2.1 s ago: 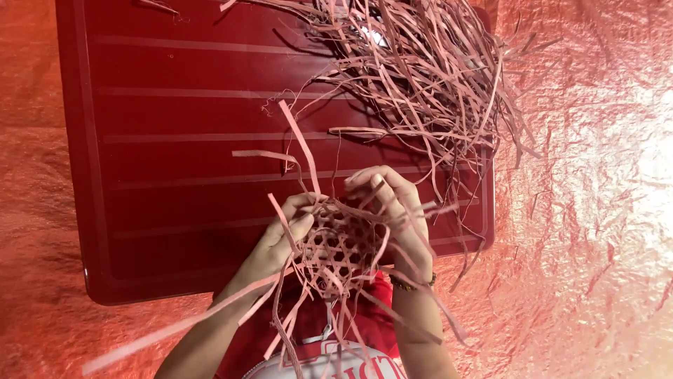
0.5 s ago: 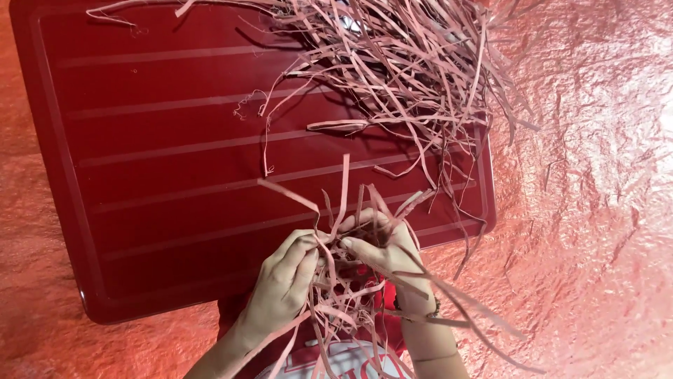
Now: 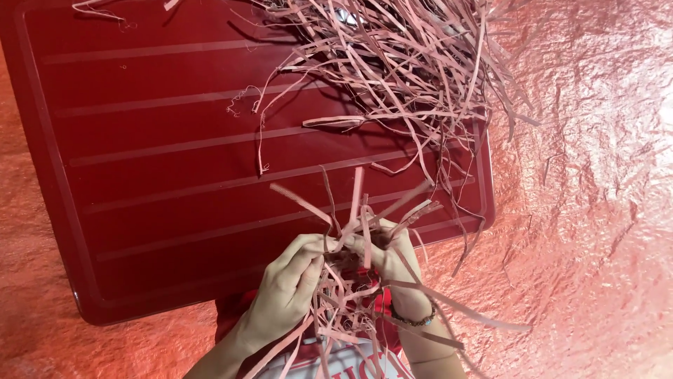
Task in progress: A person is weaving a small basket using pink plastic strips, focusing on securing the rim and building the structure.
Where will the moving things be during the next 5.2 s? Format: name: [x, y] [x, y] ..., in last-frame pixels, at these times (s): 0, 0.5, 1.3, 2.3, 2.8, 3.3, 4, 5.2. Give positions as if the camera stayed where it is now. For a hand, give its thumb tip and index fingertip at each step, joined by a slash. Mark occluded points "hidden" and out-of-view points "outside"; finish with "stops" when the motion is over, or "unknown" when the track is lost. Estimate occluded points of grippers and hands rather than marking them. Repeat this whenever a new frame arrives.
small pink woven basket: [343, 286] [341, 287] [344, 283] [348, 281] [348, 283] [330, 281] [321, 292] [329, 284]
left hand: [319, 259]/[330, 256] [319, 261]/[328, 249] [320, 257]/[327, 256] [326, 258]/[330, 249] [326, 253]/[332, 255] [310, 253]/[321, 243] [307, 271]/[288, 261] [316, 248]/[339, 249]
right hand: [355, 231]/[343, 236] [354, 240]/[349, 235] [341, 238]/[346, 233] [386, 225]/[375, 209] [352, 235]/[353, 230] [340, 239]/[338, 221] [325, 246]/[323, 228] [324, 234]/[330, 227]

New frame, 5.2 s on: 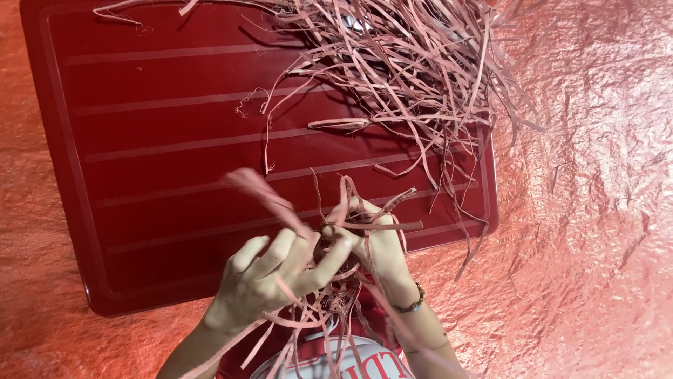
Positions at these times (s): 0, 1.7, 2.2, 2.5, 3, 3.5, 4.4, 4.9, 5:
small pink woven basket: [331, 276] [312, 257] [320, 264] [314, 266] [298, 259] [316, 256] [328, 234] [301, 226] [300, 227]
left hand: [319, 240]/[342, 240] [246, 275]/[276, 221] [250, 283]/[277, 239] [258, 283]/[294, 227] [233, 242]/[267, 209] [257, 245]/[286, 202] [286, 269]/[290, 213] [262, 249]/[253, 207] [256, 254]/[249, 204]
right hand: [327, 228]/[333, 222] [321, 217]/[324, 201] [347, 237]/[344, 225] [329, 227]/[325, 213] [344, 260]/[325, 210] [362, 251]/[344, 196] [371, 202]/[351, 192] [355, 256]/[341, 183] [342, 251]/[337, 185]

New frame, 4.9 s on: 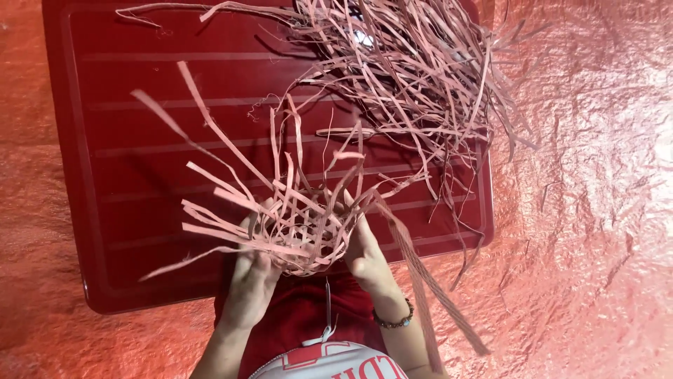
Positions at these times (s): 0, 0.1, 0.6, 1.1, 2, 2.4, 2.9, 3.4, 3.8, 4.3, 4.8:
small pink woven basket: [305, 234] [304, 234] [316, 252] [309, 253] [311, 252] [313, 250] [316, 256] [306, 252] [306, 252] [293, 259] [294, 259]
left hand: [265, 254]/[256, 213] [260, 259]/[254, 210] [321, 298]/[245, 256] [307, 286]/[276, 267] [303, 278]/[310, 267] [306, 299]/[270, 255] [299, 289]/[286, 267] [291, 274]/[301, 262] [298, 275]/[297, 271] [302, 295]/[289, 273] [298, 290]/[288, 271]
right hand: [358, 264]/[344, 193] [346, 260]/[341, 195] [351, 247]/[317, 236] [368, 245]/[366, 227] [352, 262]/[347, 261] [362, 258]/[354, 255] [372, 256]/[365, 255] [364, 256]/[358, 253] [353, 252]/[355, 248] [334, 271]/[338, 265] [333, 273]/[337, 267]

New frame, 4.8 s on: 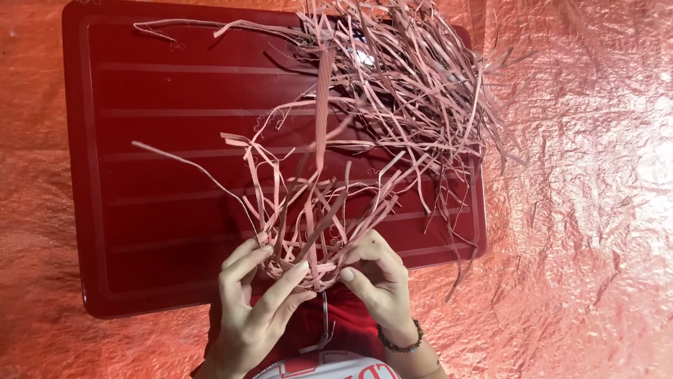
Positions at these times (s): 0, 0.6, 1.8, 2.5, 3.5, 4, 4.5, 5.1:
small pink woven basket: [305, 256] [317, 259] [338, 268] [340, 272] [341, 288] [343, 294] [339, 296] [337, 297]
left hand: [307, 287]/[300, 267] [315, 298]/[309, 274] [332, 326]/[310, 282] [340, 311]/[326, 277] [336, 340]/[304, 281] [340, 341]/[329, 303] [337, 348]/[332, 313] [341, 345]/[329, 312]
right hand: [343, 270]/[346, 265] [346, 304]/[364, 277] [356, 306]/[374, 284] [363, 317]/[373, 273] [384, 321]/[398, 287] [382, 323]/[390, 296] [384, 328]/[390, 301] [379, 334]/[385, 301]

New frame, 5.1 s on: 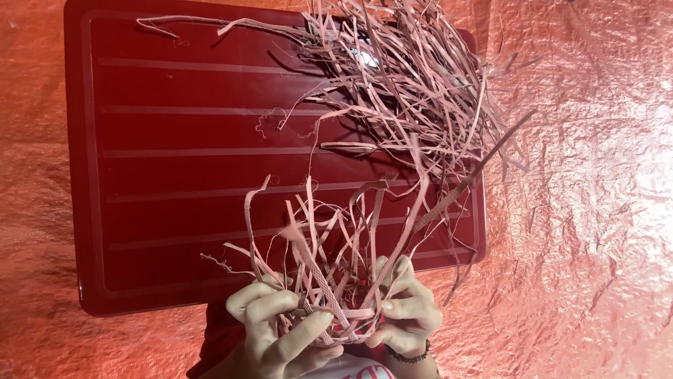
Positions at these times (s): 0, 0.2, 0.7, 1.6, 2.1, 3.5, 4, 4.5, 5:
small pink woven basket: [334, 303] [335, 303] [331, 303] [327, 301] [329, 302] [325, 279] [310, 264] stops
left hand: [337, 352]/[327, 318] [337, 350]/[327, 321] [334, 352]/[329, 323] [328, 351]/[325, 322] [332, 348]/[329, 323] [327, 325]/[301, 294] [316, 300]/[299, 279] [309, 288]/[301, 272] [309, 293]/[311, 273]
right hand: [376, 341]/[383, 309] [374, 342]/[381, 307] [370, 345]/[381, 305] [370, 341]/[378, 311] [371, 338]/[379, 309] [371, 300]/[389, 259] [337, 318]/[357, 263] [318, 296]/[338, 255] [316, 301]/[339, 267]

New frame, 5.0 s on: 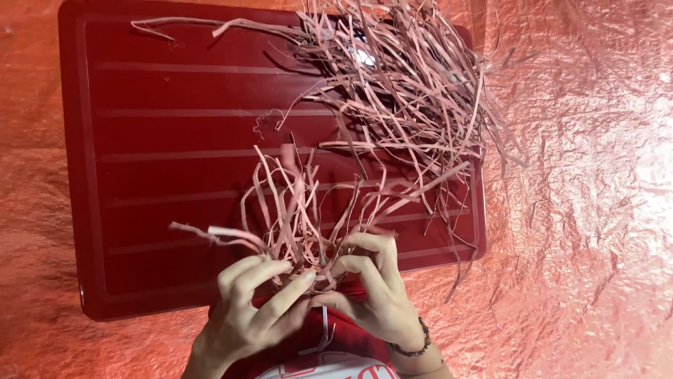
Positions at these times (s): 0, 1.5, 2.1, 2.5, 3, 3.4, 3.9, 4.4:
small pink woven basket: [303, 265] [294, 266] [300, 265] [299, 261] [294, 268] [294, 268] [287, 269] [299, 278]
left hand: [306, 296]/[308, 276] [289, 286]/[293, 276] [297, 289]/[304, 279] [302, 288]/[304, 276] [303, 295]/[301, 277] [307, 287]/[312, 272] [312, 305]/[305, 268] [311, 313]/[278, 277]
right hand: [313, 303]/[336, 269] [306, 298]/[310, 272] [315, 280]/[317, 282] [317, 276]/[318, 277] [317, 288]/[317, 268] [317, 278]/[323, 264] [309, 291]/[313, 261] [322, 310]/[335, 280]

